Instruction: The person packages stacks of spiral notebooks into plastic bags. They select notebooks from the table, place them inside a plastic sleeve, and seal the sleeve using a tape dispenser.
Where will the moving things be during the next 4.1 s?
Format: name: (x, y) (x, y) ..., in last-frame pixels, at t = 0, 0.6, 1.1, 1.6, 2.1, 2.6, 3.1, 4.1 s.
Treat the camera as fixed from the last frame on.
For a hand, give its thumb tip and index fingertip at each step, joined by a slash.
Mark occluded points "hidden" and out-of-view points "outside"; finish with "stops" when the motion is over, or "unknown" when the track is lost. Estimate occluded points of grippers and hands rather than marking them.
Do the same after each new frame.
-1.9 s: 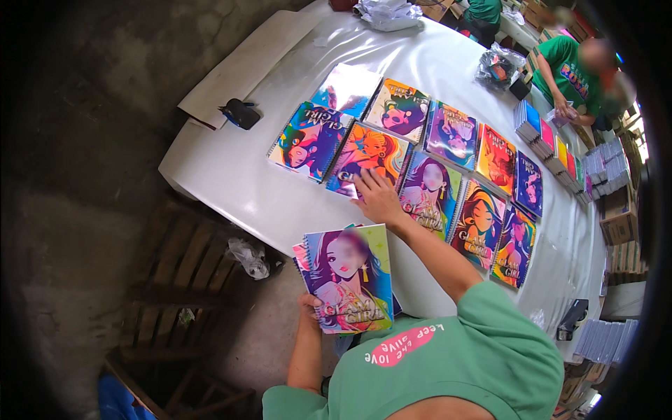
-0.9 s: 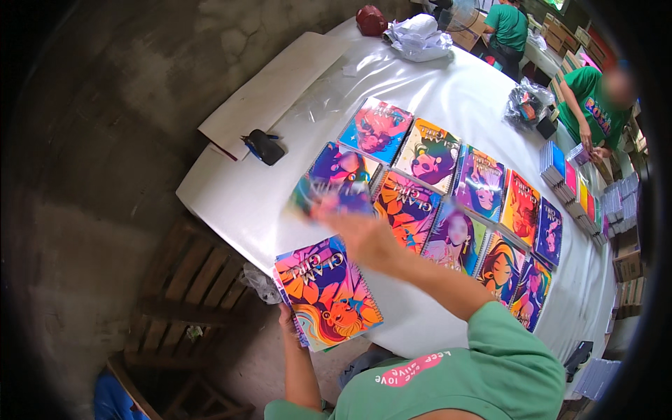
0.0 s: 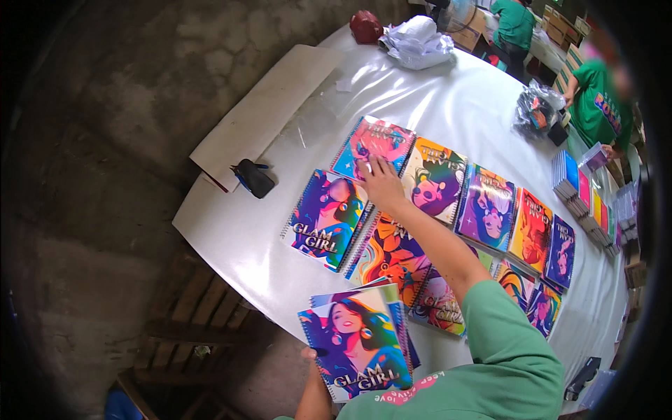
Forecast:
stack of spiral notebooks: (359, 342) (364, 294) (375, 313) (412, 336) (429, 326) hidden hidden (484, 350)
pink and blue illustrated notebook: (373, 150) (363, 287) (379, 310) (435, 282) hidden hidden hidden hidden
cream illustrated notebook: (433, 181) (433, 181) (429, 170) (406, 338) (423, 324) hidden hidden hidden
purple illustrated notebook: (486, 207) (486, 207) (486, 207) (486, 207) (517, 253) (604, 276) hidden hidden
red and yellow illustrated notebook: (531, 231) (531, 231) (531, 231) (531, 231) (531, 231) (532, 231) (533, 231) (479, 345)
left hand: (308, 331)/(329, 302) (313, 305)/(342, 275) (320, 312)/(351, 280) (357, 325)/(397, 297) (381, 324)/(413, 287) unknown
right hand: (360, 179)/(361, 160) (394, 255)/(391, 232) (457, 173)/(451, 158) (474, 238)/(467, 217) (527, 291)/(527, 280) unknown

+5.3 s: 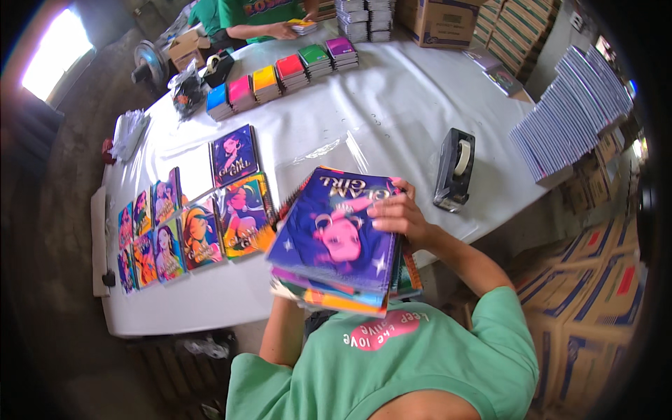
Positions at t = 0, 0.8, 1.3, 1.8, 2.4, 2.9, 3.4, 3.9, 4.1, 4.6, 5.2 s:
stack of spiral notebooks: (341, 239) (375, 206) (392, 228) (375, 190) (374, 192) (371, 192) (372, 192) (374, 187) (372, 188) (367, 194) (368, 196)
clear plastic sheet: (352, 168) (352, 168) (352, 168) (352, 168) (354, 196) (356, 193) (357, 195) (361, 179) (364, 177) (374, 187) (376, 192)
left hand: (250, 240)/(285, 207) (363, 232)/(323, 198) (353, 235)/(345, 221) (338, 222)/(310, 216) (317, 214)/(283, 207) (298, 232)/(308, 218) (311, 214)/(283, 185) (310, 226)/(286, 182) (323, 219)/(297, 174) (388, 205)/(359, 163) (376, 277)/(399, 253)
right hand: (380, 242)/(375, 224) (393, 225)/(389, 182) (408, 205)/(401, 176) (381, 189)/(381, 189) (382, 191)/(381, 191) (379, 191)/(380, 191) (379, 190)/(381, 192) (379, 187)/(380, 187) (378, 187)/(380, 186) (378, 191)/(392, 177) (373, 190)/(397, 165)

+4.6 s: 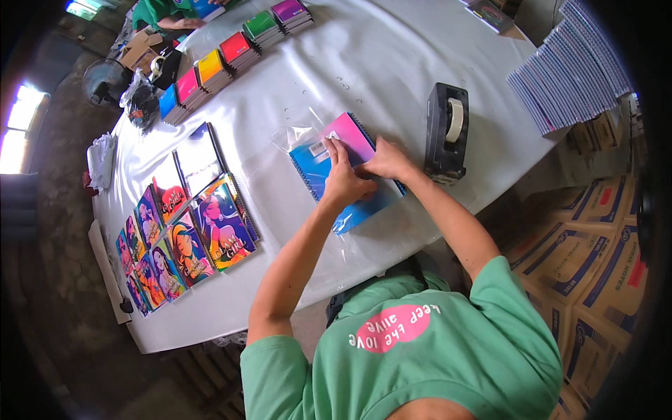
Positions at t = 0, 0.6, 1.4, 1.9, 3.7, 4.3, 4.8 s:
clear plastic sheet: (346, 178) (351, 180) (344, 173) (354, 171) (331, 172) (328, 170) (359, 174)
black tape dispenser: (447, 132) (447, 132) (448, 129) (469, 122) stops
left hand: (372, 185)/(331, 139) (365, 275)/(387, 247) (363, 199)/(341, 162) (367, 195)/(343, 160) (372, 198)/(323, 156) (355, 178)/(331, 150) (339, 185)/(321, 152)
right hand: (358, 169)/(374, 146) (353, 167)/(378, 131) (394, 150)/(413, 133) (410, 151)/(426, 131) (370, 169)/(350, 163) (352, 181)/(310, 151) (489, 143)/(491, 130)

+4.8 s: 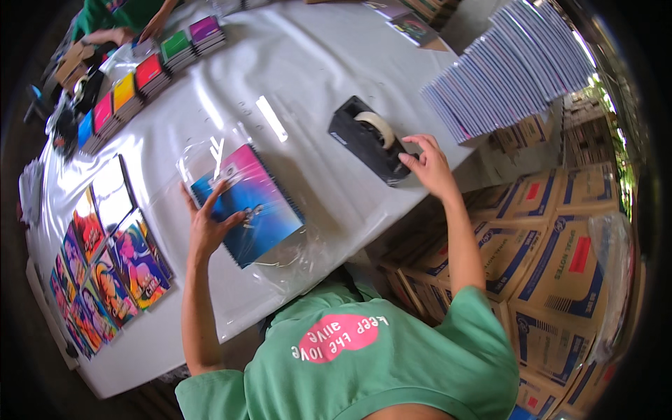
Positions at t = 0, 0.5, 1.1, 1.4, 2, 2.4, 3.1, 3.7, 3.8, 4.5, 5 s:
stack of spiral notebooks: (247, 206) (246, 205) (251, 204) (254, 201) (233, 224) (235, 219) (236, 215) (239, 211) (245, 208) (243, 211) (240, 211)
clear plastic sheet: (250, 210) (249, 210) (252, 209) (255, 204) (234, 227) (236, 222) (240, 223) (242, 220) stops
left hand: (242, 216)/(223, 183) (240, 216)/(221, 182) (252, 214)/(229, 178) (242, 209)/(203, 189) (250, 269)/(167, 226) (247, 261)/(167, 237) (236, 270)/(246, 229) (224, 272)/(233, 213) (226, 270)/(232, 207) (230, 275)/(247, 218) (224, 274)/(243, 217)
right hand: (396, 161)/(399, 147) (428, 173)/(424, 179) (230, 208)/(218, 150) (268, 193)/(281, 147) (269, 251)/(273, 156) (271, 244)/(286, 156) (280, 244)/(258, 190) (395, 152)/(402, 126) (416, 149)/(419, 147) (443, 179)/(431, 175) (434, 176)/(433, 177)

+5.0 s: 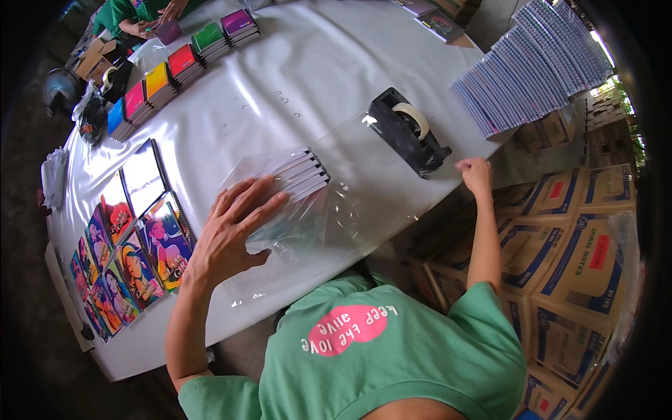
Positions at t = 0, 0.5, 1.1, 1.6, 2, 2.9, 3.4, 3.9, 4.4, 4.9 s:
stack of spiral notebooks: (281, 191) (256, 220) (235, 216) (228, 222) (247, 215) (290, 190) (308, 188) (290, 194) (258, 202) (249, 238)
clear plastic sheet: (288, 199) (263, 221) (262, 214) (250, 209) (259, 196) (283, 191) (296, 192) (283, 198) (269, 201) (262, 226)
left hand: (262, 254)/(285, 195) (265, 255)/(295, 203) (274, 230)/(291, 203) (284, 219)/(259, 202) (260, 176)/(235, 145) (273, 211)/(277, 197) (269, 212)/(275, 203) (268, 216)/(269, 215) (278, 221)/(278, 206) (308, 200)/(306, 114)
right hand: (462, 165)/(461, 166) (290, 202)/(288, 202) (354, 179)/(349, 149) (307, 202)/(305, 188) (289, 166)/(283, 149) (319, 195)/(303, 192) (428, 143)/(430, 156) (464, 165)/(462, 164) (286, 214)/(290, 235) (278, 275)/(271, 263)

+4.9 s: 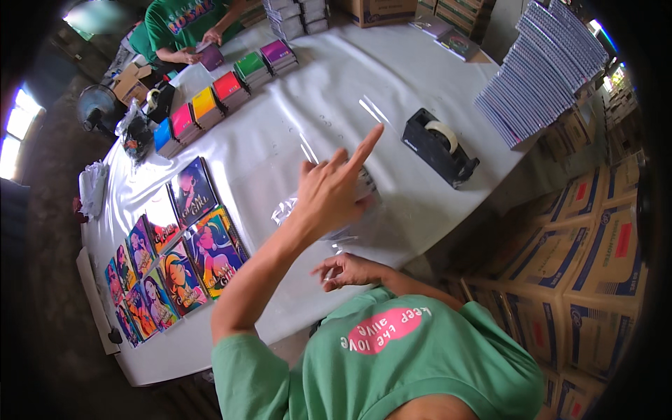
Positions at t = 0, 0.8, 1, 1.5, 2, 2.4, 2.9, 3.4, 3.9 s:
stack of spiral notebooks: (336, 205) (336, 205) (336, 205) (320, 222) (332, 210) (339, 212) (335, 209) stops
clear plastic sheet: (336, 208) (336, 208) (336, 208) (329, 228) (335, 216) (335, 218) (324, 210) (329, 217) (332, 218)
left hand: (360, 207)/(359, 131) (355, 251)/(345, 237) (368, 257)/(349, 256) (320, 321)/(282, 311) (320, 271)/(341, 222) (307, 277)/(340, 229) (300, 274)/(337, 226) (303, 280)/(342, 228) (303, 276)/(346, 226)
right hand: (326, 281)/(319, 272) (383, 250)/(378, 229) (386, 200)/(375, 154) (378, 242)/(352, 217) (383, 228)/(353, 199) (306, 104)/(295, 96) (464, 164)/(466, 170) (488, 170)/(486, 166) (385, 191)/(348, 154)

